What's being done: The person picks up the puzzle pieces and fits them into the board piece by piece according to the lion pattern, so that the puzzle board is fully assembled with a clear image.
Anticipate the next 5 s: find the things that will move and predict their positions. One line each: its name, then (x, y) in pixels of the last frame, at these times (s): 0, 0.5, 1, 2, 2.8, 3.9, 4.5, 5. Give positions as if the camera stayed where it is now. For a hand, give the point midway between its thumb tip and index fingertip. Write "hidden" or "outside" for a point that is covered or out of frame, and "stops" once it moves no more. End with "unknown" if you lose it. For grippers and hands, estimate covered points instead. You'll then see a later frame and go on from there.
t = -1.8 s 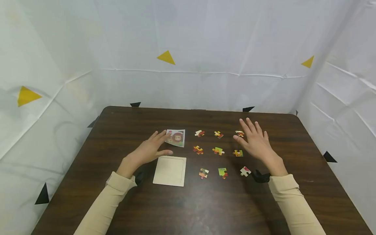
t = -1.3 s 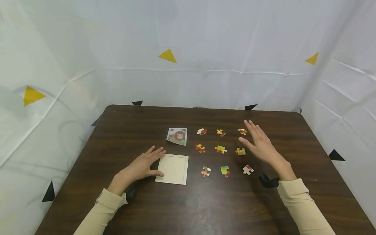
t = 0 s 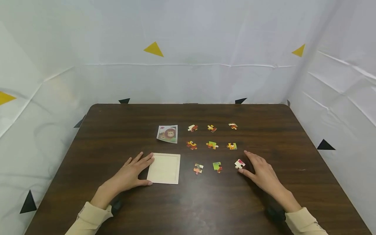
white puzzle piece with pink mark: (240, 164) (238, 164) (238, 165) (215, 155) (167, 152) (161, 160) (158, 159) (157, 159)
right hand: (241, 159) (237, 163) (237, 163) (215, 156) (170, 152) (166, 161) (163, 160) (162, 159)

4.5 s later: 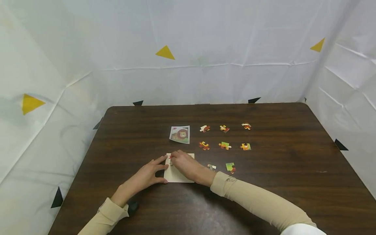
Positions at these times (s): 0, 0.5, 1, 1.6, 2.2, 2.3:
right hand: (176, 160) (175, 159) (174, 159) (175, 160) (184, 153) (193, 148)

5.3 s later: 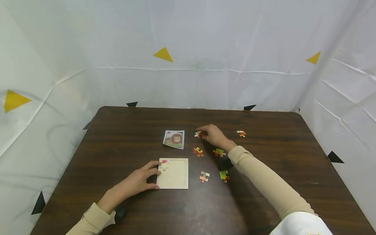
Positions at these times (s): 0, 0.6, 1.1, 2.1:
white and brown puzzle piece: (199, 134) (197, 134) (197, 134) (185, 146)
right hand: (200, 132) (199, 134) (199, 136) (189, 150)

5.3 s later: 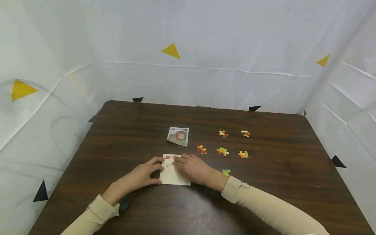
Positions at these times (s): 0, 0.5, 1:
right hand: (178, 164) (179, 165) (188, 153)

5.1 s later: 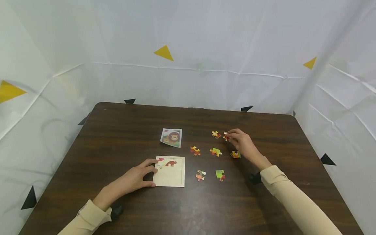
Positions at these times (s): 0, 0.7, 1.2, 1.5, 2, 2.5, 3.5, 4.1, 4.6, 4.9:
brown, white and dark green corner puzzle piece: (226, 136) (201, 144) (187, 152) (180, 158) (178, 163) stops
right hand: (227, 138) (203, 145) (189, 153) (183, 159) (180, 163) (180, 164) (180, 165) (180, 165) (189, 162) (201, 154)

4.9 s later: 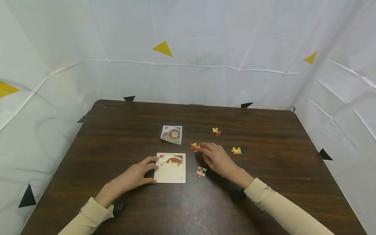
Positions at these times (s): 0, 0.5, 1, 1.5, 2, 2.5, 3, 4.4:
right hand: (201, 151) (215, 145) (223, 130) (222, 134) (233, 140) (235, 142) (226, 142) (197, 171)

